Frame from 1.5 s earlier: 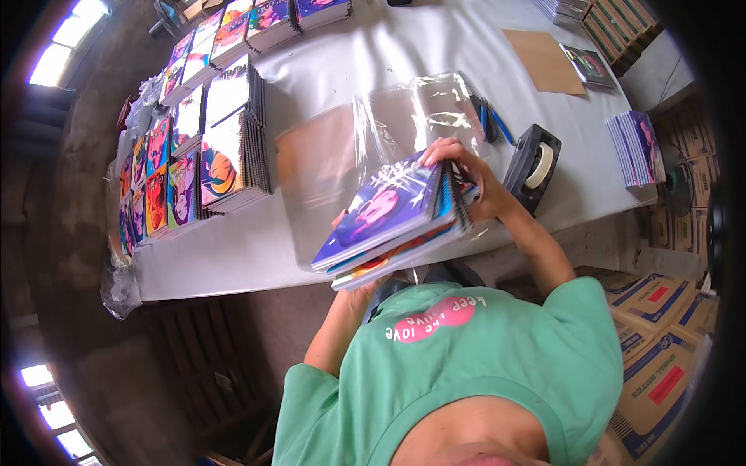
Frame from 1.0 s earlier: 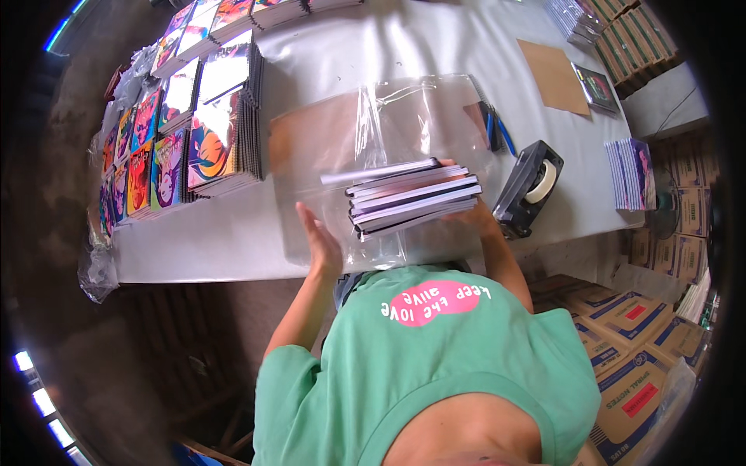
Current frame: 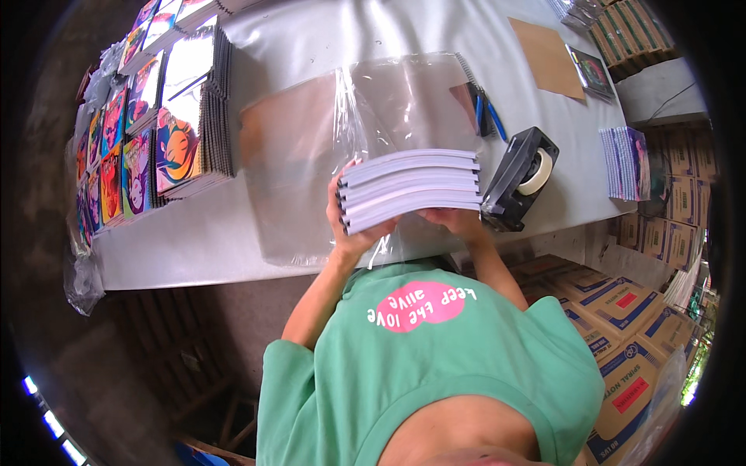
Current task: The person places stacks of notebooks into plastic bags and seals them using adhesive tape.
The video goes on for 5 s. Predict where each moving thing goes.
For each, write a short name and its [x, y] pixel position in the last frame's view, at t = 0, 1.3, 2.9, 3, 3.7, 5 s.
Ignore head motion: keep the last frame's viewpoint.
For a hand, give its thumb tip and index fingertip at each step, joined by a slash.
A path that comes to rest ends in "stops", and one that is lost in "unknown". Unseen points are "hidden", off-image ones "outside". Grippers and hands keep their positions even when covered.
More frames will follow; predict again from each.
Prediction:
stack of spiral notebooks with blue-pink cover: [410, 190] [501, 124] [412, 143] [410, 142] [361, 147] [352, 150]
clear plastic wrapping sheet: [390, 134] [361, 166] [348, 167] [348, 167] [343, 166] [351, 160]
left hand: [400, 218]/[352, 163] [336, 191]/[330, 164] [305, 174]/[272, 134] [297, 177]/[274, 136] [283, 184]/[260, 136] [340, 258]/[357, 232]
right hand: [415, 220]/[426, 168] [536, 181]/[510, 145] [438, 151]/[426, 138] [434, 150]/[422, 137] [367, 144]/[369, 136] [354, 145]/[393, 107]

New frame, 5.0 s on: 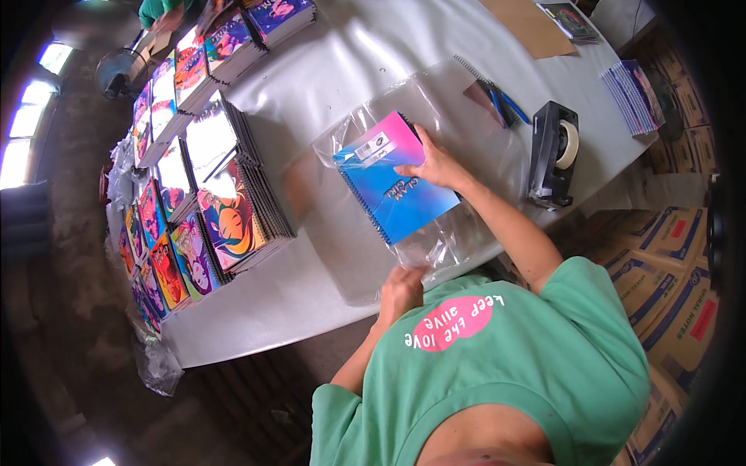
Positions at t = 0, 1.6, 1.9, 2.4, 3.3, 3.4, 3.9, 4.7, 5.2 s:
clear plastic wrapping sheet: [399, 186] [412, 194] [403, 191] stops
left hand: [417, 280]/[426, 252] [409, 209]/[393, 159] [414, 197]/[425, 149] [407, 210]/[407, 164] unknown
right hand: [396, 172]/[417, 124] [462, 173]/[472, 142] [428, 211]/[411, 189] [416, 127]/[407, 91] [405, 181]/[398, 175] [408, 185]/[384, 175] [425, 238]/[407, 215] [568, 213]/[568, 211] [384, 175]/[374, 112]

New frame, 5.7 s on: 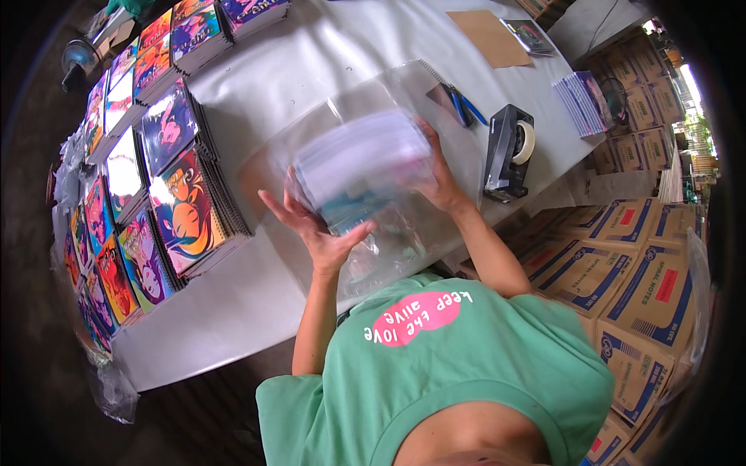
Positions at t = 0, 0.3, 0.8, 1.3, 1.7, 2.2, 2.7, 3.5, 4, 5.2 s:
stack of spiral notebooks with blue-pink cover: [361, 169] [365, 184] [363, 173] [373, 170] [383, 173] [378, 165] [370, 159] [351, 177] stops
clear plastic wrapping sheet: [366, 181] [373, 199] [373, 196] [378, 207] [391, 207] [392, 203] [379, 196] [355, 185] [360, 180] [359, 187]
left hand: [374, 217]/[279, 179] [378, 220]/[300, 185] [348, 225]/[353, 179] [348, 245]/[379, 163] [348, 243]/[386, 171] [338, 227]/[378, 165] [335, 209]/[372, 147] [340, 213]/[324, 163] [346, 213]/[334, 158] [366, 189]/[321, 148]
right hand: [393, 185]/[406, 121] [394, 200]/[402, 130] [409, 198]/[400, 139] [393, 257]/[414, 136] [528, 174]/[527, 180] [517, 178]/[526, 173] [394, 173]/[376, 145] [385, 157]/[358, 131] [400, 141]/[370, 132] [330, 169]/[281, 173]

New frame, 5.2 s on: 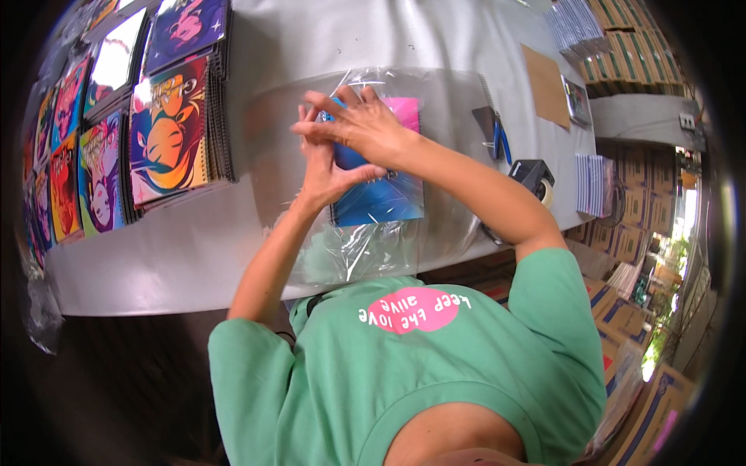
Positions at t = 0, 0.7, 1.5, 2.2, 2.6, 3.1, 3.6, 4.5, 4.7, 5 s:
stack of spiral notebooks with blue-pink cover: [375, 162] [372, 159] [373, 159] [373, 161] [371, 157] [399, 201] [425, 216] [398, 190] [394, 187] [405, 193]
clear plastic wrapping sheet: [375, 175] [370, 174] [372, 174] [372, 175] [371, 169] [395, 221] [412, 239] [393, 209] [388, 210] [394, 220]
left hand: [383, 180]/[351, 116] [375, 182]/[361, 141] [373, 169]/[361, 140] [374, 191]/[366, 144] [357, 164]/[321, 121] [381, 243]/[308, 161] [427, 262]/[419, 243] [326, 243]/[402, 222] [335, 246]/[409, 227] [329, 254]/[409, 202]
right hand: [349, 141]/[298, 126] [528, 167]/[559, 163] [508, 251]/[510, 253] [365, 162]/[399, 92] [394, 168]/[420, 133] [425, 246]/[480, 176] [461, 260]/[471, 235] [412, 260]/[429, 209] [402, 268]/[407, 210] [431, 282]/[464, 220]

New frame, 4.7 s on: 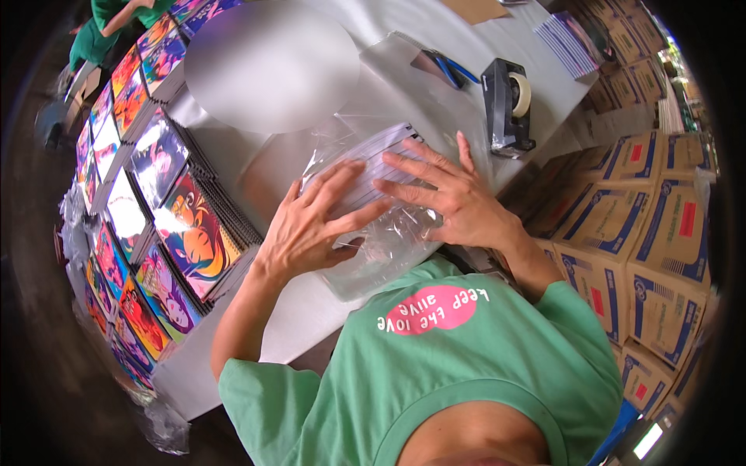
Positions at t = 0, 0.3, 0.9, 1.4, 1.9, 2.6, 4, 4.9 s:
stack of spiral notebooks with blue-pink cover: [364, 172] [376, 171] [379, 178] [365, 180] [384, 161] [367, 173] [375, 184] [375, 190]
clear plastic wrapping sheet: [372, 192] [381, 197] [387, 197] [377, 200] [390, 173] [381, 185] [374, 182] [377, 194]
left hand: [354, 246]/[386, 195] [352, 255]/[378, 176] [349, 256]/[379, 181] [346, 257]/[386, 193] [401, 198]/[412, 181] [412, 171]/[422, 163] [294, 93]/[296, 57] [356, 182]/[348, 152]
right hand: [423, 232]/[383, 183] [444, 229]/[428, 159] [540, 137]/[528, 137] [388, 176]/[350, 96] [430, 219]/[402, 184] [416, 186]/[408, 165] [396, 167]/[380, 149] [380, 158]/[376, 155]

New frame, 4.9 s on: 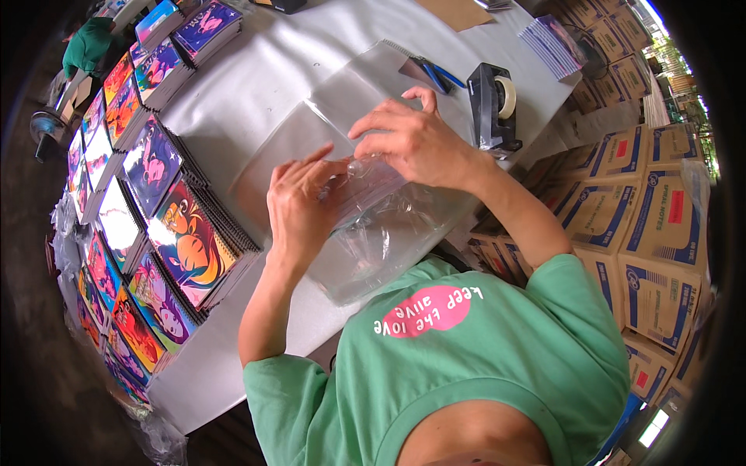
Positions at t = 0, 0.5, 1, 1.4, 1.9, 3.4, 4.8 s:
stack of spiral notebooks with blue-pink cover: [367, 192] [372, 178] [367, 179] [364, 178] [376, 172] [356, 184] [359, 181]
clear plastic wrapping sheet: [369, 196] [378, 186] [373, 186] [368, 186] [378, 181] [363, 189] [363, 191]
left hand: [348, 184]/[341, 155] [356, 212]/[375, 207] [361, 208]/[372, 208] [366, 216]/[374, 208] [377, 218]/[375, 165] [430, 219]/[393, 241] [360, 252]/[367, 197]
right hand: [372, 161]/[367, 158] [520, 126]/[522, 126] [517, 164]/[508, 159] [457, 178]/[442, 184] [373, 207]/[384, 226] [414, 208]/[397, 169] [405, 220]/[386, 208]

